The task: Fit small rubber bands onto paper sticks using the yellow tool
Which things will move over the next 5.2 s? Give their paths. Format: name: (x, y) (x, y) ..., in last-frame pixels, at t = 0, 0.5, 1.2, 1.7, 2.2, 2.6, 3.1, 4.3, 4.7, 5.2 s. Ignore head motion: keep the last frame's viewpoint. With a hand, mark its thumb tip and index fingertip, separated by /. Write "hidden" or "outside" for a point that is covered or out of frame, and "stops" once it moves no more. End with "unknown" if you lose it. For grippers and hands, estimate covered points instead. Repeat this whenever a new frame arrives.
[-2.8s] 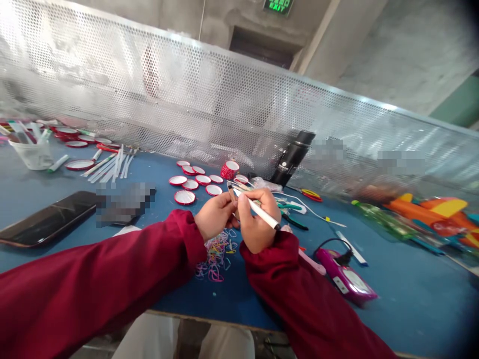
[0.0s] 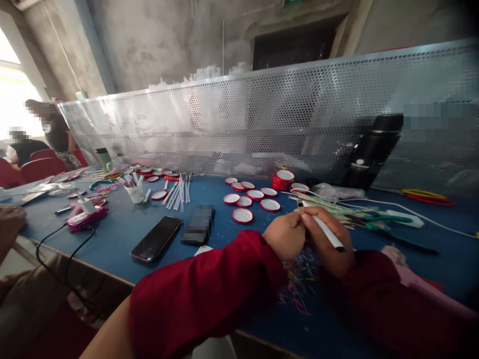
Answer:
white marker with black end: (326, 231) (326, 230) (322, 227) (324, 231) (323, 230) (326, 231) (326, 229) (324, 230) (324, 225) (345, 222)
right hand: (304, 215)/(298, 213) (304, 215)/(297, 213) (303, 217)/(295, 213) (303, 217)/(297, 216) (303, 216)/(297, 215) (305, 217)/(298, 217) (305, 217)/(297, 215) (305, 217)/(297, 216) (307, 217)/(300, 216) (331, 209)/(318, 198)

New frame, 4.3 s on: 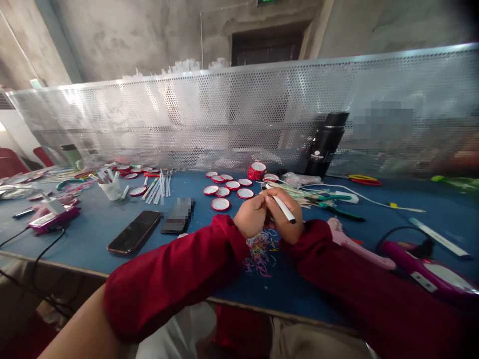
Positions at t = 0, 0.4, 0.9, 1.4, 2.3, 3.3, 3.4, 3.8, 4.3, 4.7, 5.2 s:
white marker with black end: (283, 207) (283, 203) (297, 199) (293, 207) (293, 205) (290, 208) (291, 205) (292, 205) (290, 206) (291, 205) (300, 201)
left hand: (270, 205)/(279, 206) (270, 203)/(278, 208) (269, 200)/(273, 203) (275, 204)/(273, 205) (277, 202)/(274, 206) (274, 204)/(276, 207) (275, 204)/(275, 207) (275, 204)/(277, 206) (277, 205)/(277, 206) (278, 204)/(276, 206) (267, 200)/(270, 201)
right hand: (268, 198)/(264, 198) (270, 198)/(265, 198) (286, 189)/(278, 182) (277, 196)/(279, 198) (277, 195)/(279, 198) (274, 196)/(276, 199) (276, 195)/(278, 199) (276, 195)/(277, 198) (275, 195)/(276, 198) (275, 195)/(276, 197) (287, 186)/(280, 183)

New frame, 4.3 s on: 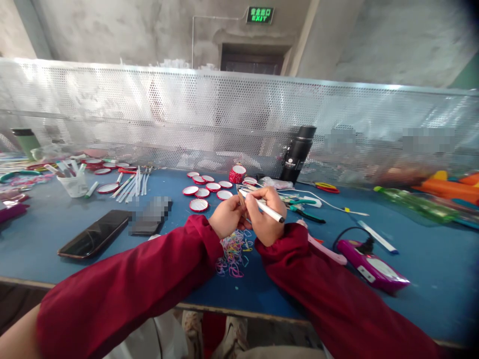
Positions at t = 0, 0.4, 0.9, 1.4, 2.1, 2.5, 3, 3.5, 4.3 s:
small wooden craft stick: (239, 196) (239, 197) (236, 194) (228, 189) (228, 189) (232, 191) (238, 193) (232, 189) (239, 193)
white marker with black end: (263, 206) (263, 205) (272, 201) (260, 214) (252, 222) (276, 206) (272, 209) (278, 217) (281, 219)
left hand: (252, 205)/(252, 207) (253, 204)/(251, 206) (243, 200)/(245, 201) (235, 194)/(238, 197) (236, 194)/(238, 197) unknown
right hand: (250, 195)/(251, 198) (250, 195)/(251, 197) (261, 187)/(255, 184) (251, 214)/(248, 209) (253, 228)/(245, 218) (257, 206)/(261, 197) (253, 208)/(258, 198) (266, 209)/(267, 205) (265, 210)/(268, 212)

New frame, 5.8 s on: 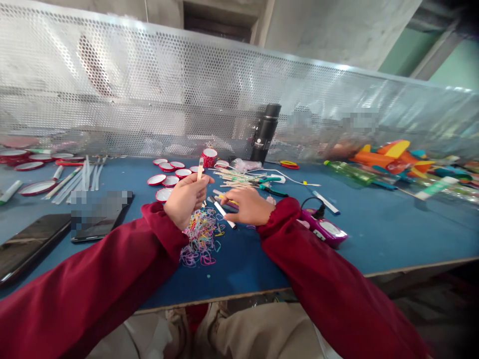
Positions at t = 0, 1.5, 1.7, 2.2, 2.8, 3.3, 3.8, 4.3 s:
small wooden craft stick: (200, 172) (199, 174) (202, 178) (206, 181) (201, 178) (200, 176) (198, 175) (205, 180)
yellow marker: (231, 201) (231, 201) (231, 201) (231, 201) (231, 201) (232, 195) (238, 170) (240, 170)
left hand: (214, 176)/(211, 182) (217, 180)/(213, 182) (224, 189)/(219, 183) (228, 188)/(217, 194) (227, 192)/(214, 190) (221, 180)/(211, 187) (218, 178)/(211, 184) (227, 184)/(223, 188)
right hand: (226, 216)/(223, 206) (233, 184)/(233, 186) (225, 186)/(229, 189) (222, 191)/(230, 196) (235, 195)/(235, 198) (244, 199)/(243, 203) (242, 182)/(243, 178) (229, 183)/(228, 179)

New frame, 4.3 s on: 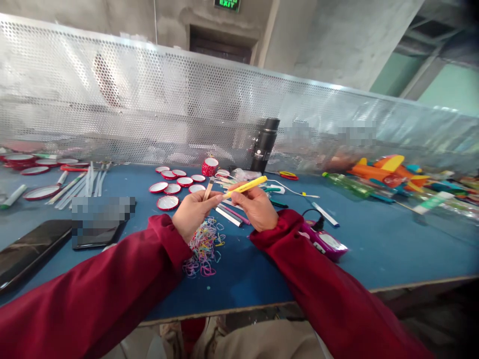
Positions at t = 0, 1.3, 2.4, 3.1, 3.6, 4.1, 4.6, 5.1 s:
small wooden craft stick: (208, 189) (211, 189) (217, 196) (218, 199) stops
yellow marker: (245, 186) (242, 184) (241, 207) (247, 216) (238, 218) stops
left hand: (229, 195)/(224, 198) (237, 194)/(224, 206) (227, 197)/(227, 208) (235, 206)/(227, 220) (236, 208)/(225, 221) (236, 207)/(226, 221) (234, 210)/(225, 222) (237, 208)/(226, 222)
right hand: (231, 193)/(230, 189) (236, 193)/(240, 181) (256, 203)/(241, 188) (233, 210)/(236, 210) stops

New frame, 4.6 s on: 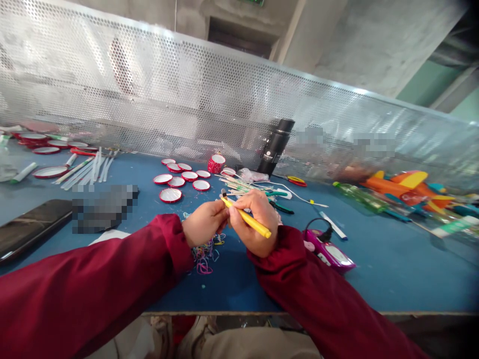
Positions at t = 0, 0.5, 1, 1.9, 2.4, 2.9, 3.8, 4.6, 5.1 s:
yellow marker: (248, 218) (248, 218) (249, 219) (249, 219) (252, 216) (248, 217) (250, 218) (249, 216) (259, 202)
right hand: (234, 208)/(235, 210) (235, 208)/(237, 210) (235, 207)/(238, 210) (236, 207)/(239, 210) (237, 206)/(240, 209) (236, 207)/(238, 210) (236, 207)/(239, 210) (236, 207)/(238, 210) (247, 196)/(243, 188)

